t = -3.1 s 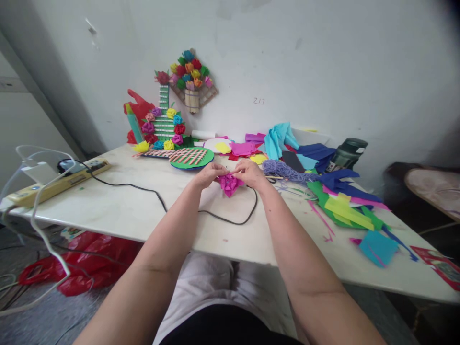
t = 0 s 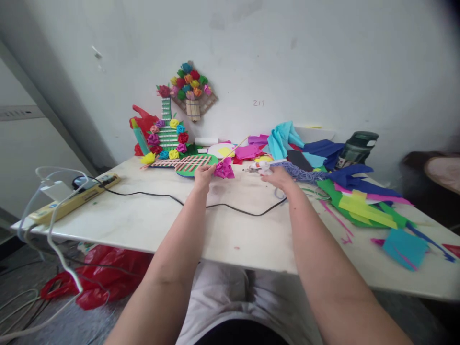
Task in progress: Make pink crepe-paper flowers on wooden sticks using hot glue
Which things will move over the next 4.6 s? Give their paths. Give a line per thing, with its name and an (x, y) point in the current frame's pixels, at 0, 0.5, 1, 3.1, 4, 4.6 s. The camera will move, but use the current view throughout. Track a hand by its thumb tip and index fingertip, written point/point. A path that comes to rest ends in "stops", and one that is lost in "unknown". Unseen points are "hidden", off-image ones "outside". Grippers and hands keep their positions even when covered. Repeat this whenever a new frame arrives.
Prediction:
pink crepe-paper flower: (225, 169) (229, 173) (231, 174) (231, 173) (224, 166) (237, 176)
thin wooden stick: (231, 152) (245, 156) (247, 158) (247, 157) (232, 149) (256, 159)
white hot glue gun: (263, 172) (257, 162) (258, 163) (257, 162) (246, 177) (249, 185)
left hand: (217, 164)/(214, 171) (223, 165)/(222, 170) (226, 166)/(225, 172) (227, 164)/(224, 170) (217, 159)/(215, 166) (233, 168)/(229, 173)
right hand: (261, 178)/(262, 177) (252, 174)/(258, 176) (252, 176)/(256, 176) (251, 173)/(255, 174) (251, 184)/(248, 174) (251, 163)/(249, 169)

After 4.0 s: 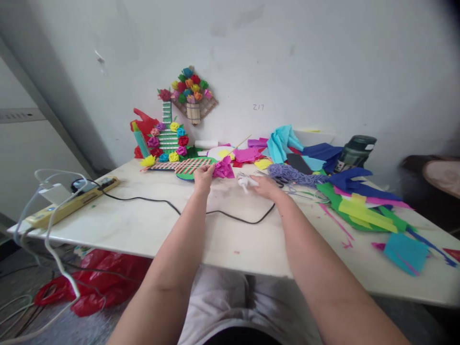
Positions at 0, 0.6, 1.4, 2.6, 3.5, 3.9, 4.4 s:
pink crepe-paper flower: (224, 169) (237, 179) (243, 183) (240, 186) (240, 187) (236, 188) (238, 190)
thin wooden stick: (231, 152) (256, 162) (261, 168) (240, 175) (240, 175) (245, 173) (241, 178)
left hand: (217, 162)/(215, 169) (233, 171)/(228, 176) (239, 182)/(237, 178) (235, 173)/(233, 179) (236, 177)/(232, 181) (237, 176)/(231, 182) (241, 181)/(236, 184)
right hand: (251, 187)/(248, 177) (251, 166)/(249, 172) (250, 166)/(252, 175) (247, 168)/(244, 173) (245, 168)/(245, 176) (250, 165)/(252, 172) (241, 180)/(240, 182)

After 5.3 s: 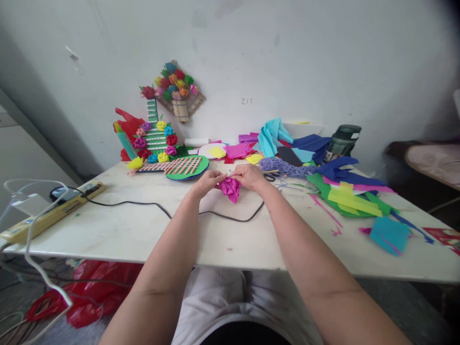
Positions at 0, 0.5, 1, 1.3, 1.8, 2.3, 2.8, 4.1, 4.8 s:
left hand: (231, 176)/(226, 182) (231, 177)/(225, 181) (233, 179)/(227, 182) (231, 183)/(228, 179) (231, 184)/(226, 176) (230, 181)/(227, 175) (228, 179)/(224, 174) (223, 176)/(219, 173) (223, 176)/(219, 173)
right hand: (233, 176)/(229, 178) (234, 177)/(229, 177) (233, 178)/(232, 180) (233, 177)/(232, 178) (233, 176)/(233, 178) (232, 176)/(232, 177) (234, 174)/(230, 175) (238, 173)/(238, 174) (241, 174)/(242, 175)

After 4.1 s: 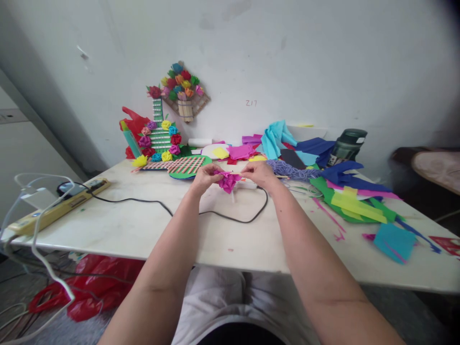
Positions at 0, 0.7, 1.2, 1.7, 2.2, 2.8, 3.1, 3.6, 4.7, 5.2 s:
pink crepe-paper flower: (229, 182) (229, 183) (229, 183) (229, 183) (228, 181) (230, 174) (231, 171) (235, 172) (235, 177) (232, 177)
thin wooden stick: (236, 173) (238, 175) (239, 175) (239, 173) (240, 170) (242, 163) (242, 163) (247, 160) stops
left hand: (226, 176)/(222, 173) (226, 177)/(222, 173) (225, 177)/(222, 174) (225, 177)/(222, 174) (224, 176)/(221, 173) (226, 171)/(222, 164) (227, 171)/(222, 164) (230, 175)/(229, 165) (231, 172)/(231, 170) (226, 169)/(224, 173)
right hand: (241, 174)/(241, 175) (243, 175)/(245, 177) (244, 176)/(245, 177) (246, 175)/(247, 176) (248, 171)/(250, 174) (239, 172)/(241, 175) (239, 175)/(238, 174) (244, 174)/(239, 169) (244, 171)/(245, 172) (243, 170)/(245, 173)

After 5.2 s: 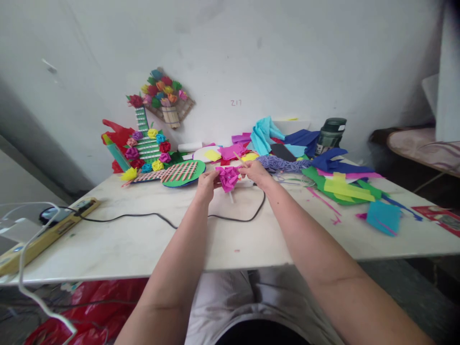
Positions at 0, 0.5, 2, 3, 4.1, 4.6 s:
pink crepe-paper flower: (228, 178) (227, 181) (228, 188) stops
thin wooden stick: (240, 161) (239, 158) (231, 170) (226, 175) stops
left hand: (221, 171)/(220, 175) (220, 173)/(218, 178) (227, 177)/(225, 184) (227, 178)/(229, 179) (226, 176)/(224, 180) (227, 177)/(225, 181)
right hand: (238, 170)/(240, 172) (242, 164)/(239, 166) (230, 172)/(229, 176) (231, 177)/(225, 176) (231, 177)/(225, 176) (229, 176)/(229, 179)

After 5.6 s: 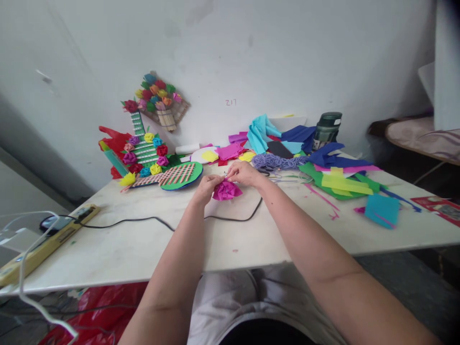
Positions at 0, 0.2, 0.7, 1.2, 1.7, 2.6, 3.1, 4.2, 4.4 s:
pink crepe-paper flower: (226, 190) (226, 189) (227, 189) (227, 188) (227, 186) (227, 183) (226, 181) stops
thin wooden stick: (227, 177) (227, 177) (229, 177) (230, 176) (229, 174) (229, 172) (229, 171) (234, 170) (248, 167)
left hand: (226, 178)/(223, 184) (226, 178)/(223, 184) (225, 181)/(224, 184) (222, 175)/(225, 180) (225, 177)/(220, 184) (228, 182)/(225, 172) (228, 179)/(225, 172) (224, 177)/(221, 171) (224, 176)/(221, 170)
right hand: (229, 180)/(227, 180) (228, 178)/(227, 181) (228, 179)/(231, 182) (229, 178)/(229, 180) (230, 176)/(228, 177) (230, 173)/(227, 174) (230, 173)/(227, 172) (241, 170)/(242, 171) (254, 169)/(255, 170)

